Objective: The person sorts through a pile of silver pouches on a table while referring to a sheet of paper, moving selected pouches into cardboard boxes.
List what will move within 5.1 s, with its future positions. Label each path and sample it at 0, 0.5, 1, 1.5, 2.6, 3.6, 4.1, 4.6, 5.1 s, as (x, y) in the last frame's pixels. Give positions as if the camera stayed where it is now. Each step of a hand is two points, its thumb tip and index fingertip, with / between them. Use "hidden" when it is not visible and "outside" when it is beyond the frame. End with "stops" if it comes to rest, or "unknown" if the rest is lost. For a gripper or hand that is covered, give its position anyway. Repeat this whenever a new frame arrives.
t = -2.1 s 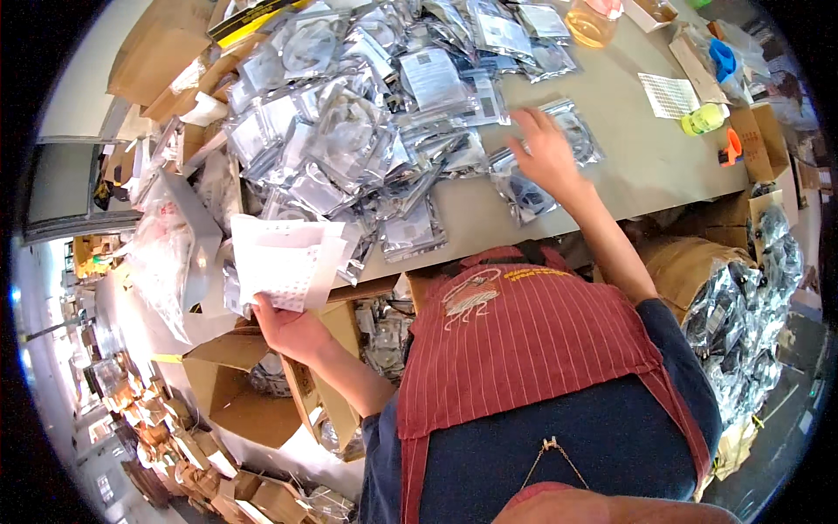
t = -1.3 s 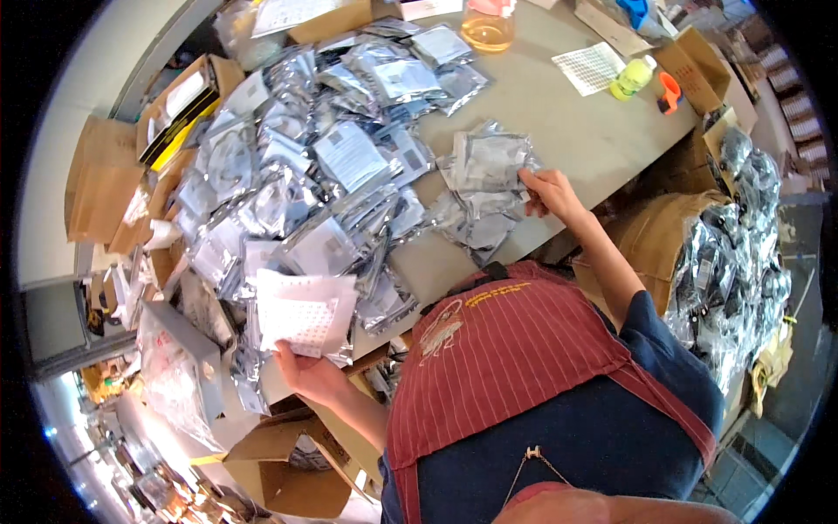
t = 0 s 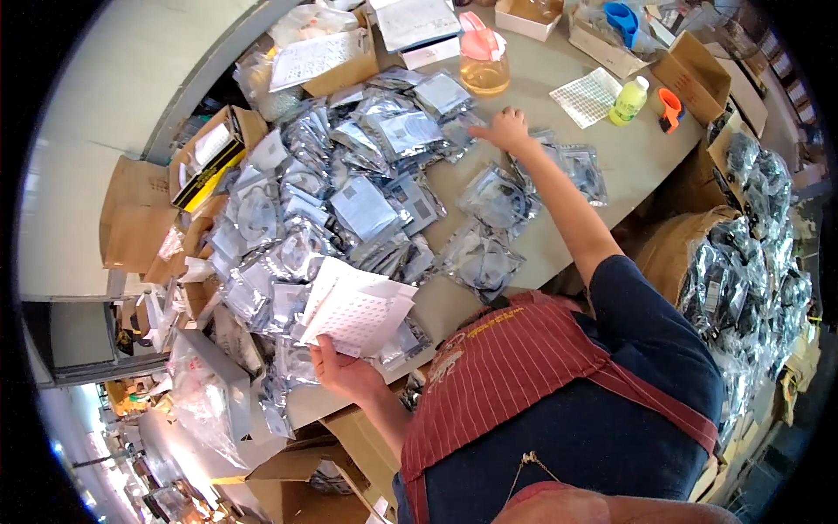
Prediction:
white sticker sheets: (356, 309) (347, 342) (355, 325) (361, 313) (380, 289) (380, 313) (402, 283) stops
silver pouch: (461, 134) (551, 162) stops
silver pouch: (406, 134) (406, 134) (429, 131) (458, 205) stops
silver pouch: hidden hidden (392, 120) (392, 120) (508, 125) stops
silver pouch: hidden hidden hidden hidden (447, 145) (442, 155) (476, 124) stops
left hand: (319, 340)/(319, 330) (320, 372)/(320, 360) (323, 355)/(321, 343) (328, 344)/(329, 333) (336, 314)/(338, 298) (347, 340)/(350, 332) (369, 307)/(374, 299) (384, 300)/(382, 289) (388, 300)/(378, 288)
right hand: (473, 134)/(496, 119) (507, 115)/(503, 98) (445, 146)/(445, 128) (471, 157)/(483, 137) (505, 158)/(498, 151) (462, 136)/(452, 128) (444, 168)/(419, 157) (426, 273)/(413, 248) (440, 245)/(426, 218)

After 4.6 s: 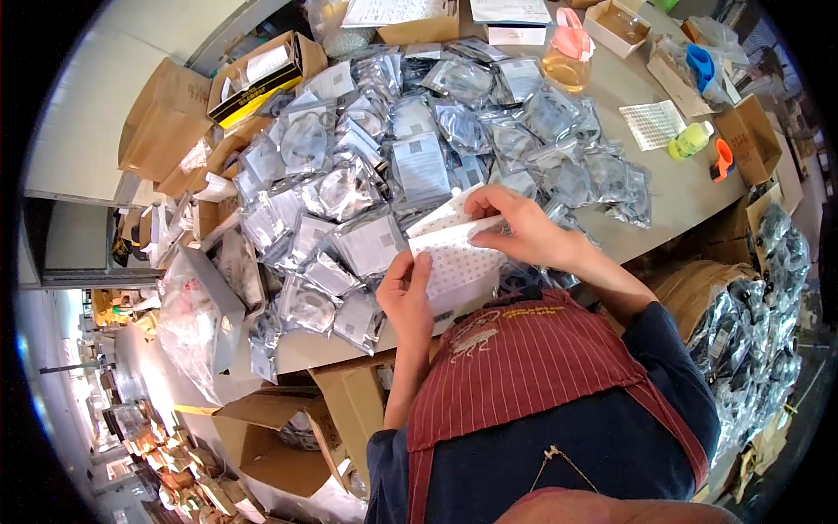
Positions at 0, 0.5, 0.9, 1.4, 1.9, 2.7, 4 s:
white sticker sheets: (456, 252) (455, 247) (468, 251) (460, 267) (469, 270) (470, 269) (430, 269)
left hand: (426, 258)/(425, 247) (433, 259)/(424, 244) (444, 264)/(434, 248) (437, 259)/(432, 253) (444, 259)/(440, 251) (445, 253)/(426, 273) (391, 260)/(393, 252)
right hand: (479, 241)/(474, 212) (504, 216)/(499, 185) (502, 225)/(490, 189) (489, 251)/(483, 227) (495, 243)/(495, 233) (508, 235)/(496, 223) (640, 202)/(657, 217)

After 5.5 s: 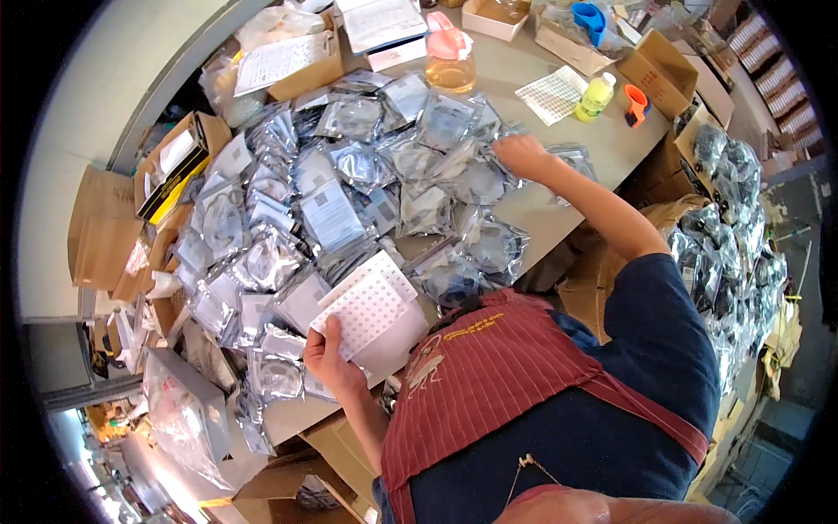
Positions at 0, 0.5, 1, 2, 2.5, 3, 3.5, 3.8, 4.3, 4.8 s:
white sticker sheets: (372, 313) (393, 297) (404, 298) (407, 309) (401, 307) (351, 331) (354, 338) (357, 338) (371, 323) (396, 311)
silver pouch: (475, 177) (468, 161) (478, 167) stops
left hand: (331, 321)/(331, 313) (362, 307)/(365, 302) (377, 298)/(379, 316) (382, 303)/(382, 312) (370, 305)/(374, 315) (307, 338)/(314, 334) (311, 346)/(315, 339) (316, 345)/(319, 338) (334, 332)/(335, 322) (367, 311)/(370, 309)
right hand: (507, 157)/(503, 152) (463, 194)/(453, 186) (420, 253)/(410, 244) (413, 283)/(406, 273) (413, 291)/(407, 287) (497, 252)/(495, 248) (442, 294)/(436, 285) (421, 229)/(415, 223) (428, 200)/(432, 178) (395, 277)/(390, 269)

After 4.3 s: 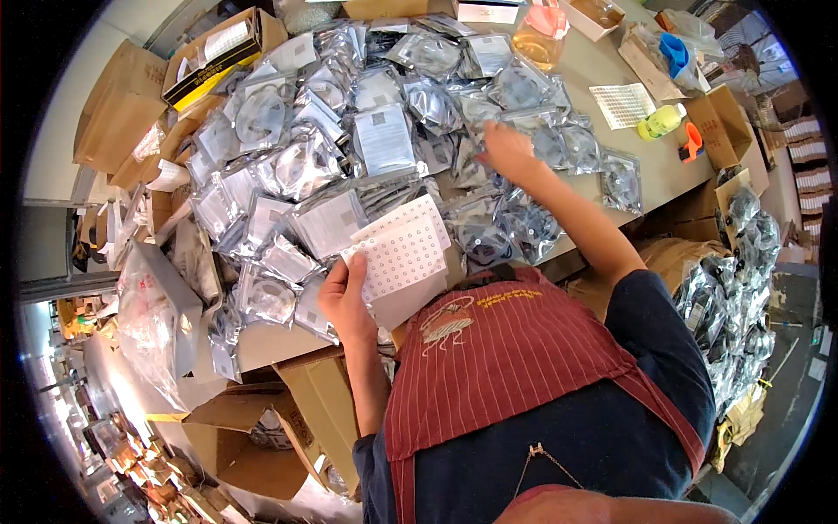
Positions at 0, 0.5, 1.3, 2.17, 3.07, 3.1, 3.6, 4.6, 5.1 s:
white sticker sheets: (399, 258) (436, 252) (449, 262) (426, 250) (427, 244) (428, 244) (424, 243) (421, 237) (400, 249)
left hand: (358, 257)/(360, 248) (403, 244)/(405, 243) (407, 239)/(413, 236) (382, 249)/(388, 244) (381, 246)/(387, 240) (380, 247)/(387, 240) (378, 245)/(384, 240) (376, 248)/(385, 244) (352, 257)/(357, 249)
right hand: (481, 156)/(492, 136) (450, 214)/(448, 204) (456, 232)/(446, 220) (449, 110)/(451, 104) (432, 125)/(420, 110) (433, 124)/(421, 109) (432, 113)/(427, 103) (450, 132)/(436, 108) (502, 84)/(490, 66)

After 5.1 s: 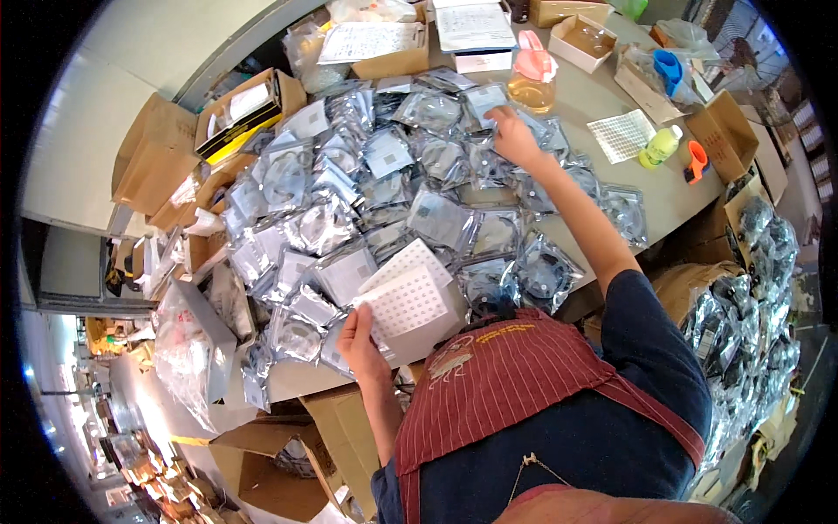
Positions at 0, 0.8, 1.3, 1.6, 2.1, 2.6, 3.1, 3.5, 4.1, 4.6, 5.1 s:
white sticker sheets: (407, 300) (431, 279) (450, 298) (459, 276) (449, 276) (423, 285) (339, 300) (342, 318) (379, 298) (415, 304) (418, 312)
silver pouch: (554, 139) (554, 139) (554, 139) (554, 139) (556, 143) (572, 143) (570, 133) (583, 137) stops
silver pouch: (541, 135) (513, 137) (529, 140) stops
silver pouch with white label: (441, 219) (441, 219) (441, 219) (441, 219) (441, 219) (441, 219) (441, 219) (430, 217) (327, 138) (396, 147) (396, 147)
silver pouch: (540, 191) (540, 191) (540, 191) (540, 191) (578, 183) stops
left hand: (365, 308)/(370, 300) (399, 293)/(405, 286) (429, 282)/(431, 287) (418, 281)/(425, 277) (410, 281)/(417, 276) (380, 296)/(386, 297) (305, 333)/(310, 324) (307, 351)/(310, 338) (351, 323)/(353, 315) (390, 315)/(388, 302) (395, 319)/(399, 307)
right hand: (499, 134)/(487, 118) (507, 135)/(511, 115) (437, 270)/(433, 260) (488, 193)/(484, 179) (552, 173)/(555, 168) (576, 136)/(580, 135) (561, 132)/(564, 122) (446, 234)/(454, 199) (388, 262)/(365, 234) (427, 281)/(422, 265) (442, 277)/(434, 265)

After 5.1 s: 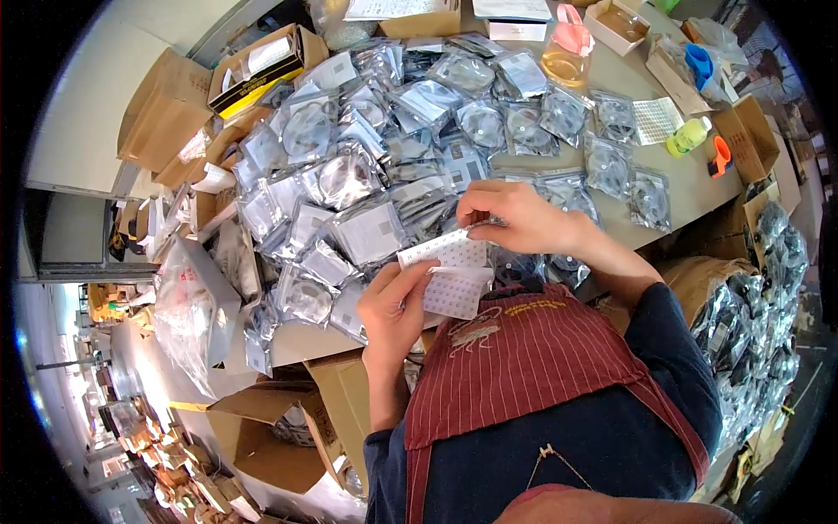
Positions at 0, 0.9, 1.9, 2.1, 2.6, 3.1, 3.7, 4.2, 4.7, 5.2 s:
white sticker sheets: (449, 270) (432, 266) (428, 254) (428, 257) (440, 245) (477, 230) (477, 242) (466, 237) (425, 256) (425, 265)
left hand: (423, 276)/(429, 262) (398, 263)/(395, 253) (392, 255)/(391, 246) (388, 260)/(387, 251) (400, 250)/(399, 240) (455, 238)/(456, 226) (459, 241)/(462, 229) (435, 239)/(435, 230) (391, 261)/(386, 251) (390, 264)/(387, 254)
right hand: (477, 235)/(470, 221) (489, 138)/(489, 135) (531, 132)/(528, 121) (536, 131)/(536, 117) (571, 113)/(568, 96) (518, 153)/(518, 145) (484, 214)/(482, 202) (518, 164)/(519, 158) (620, 119)/(624, 117) (623, 161)/(623, 155)

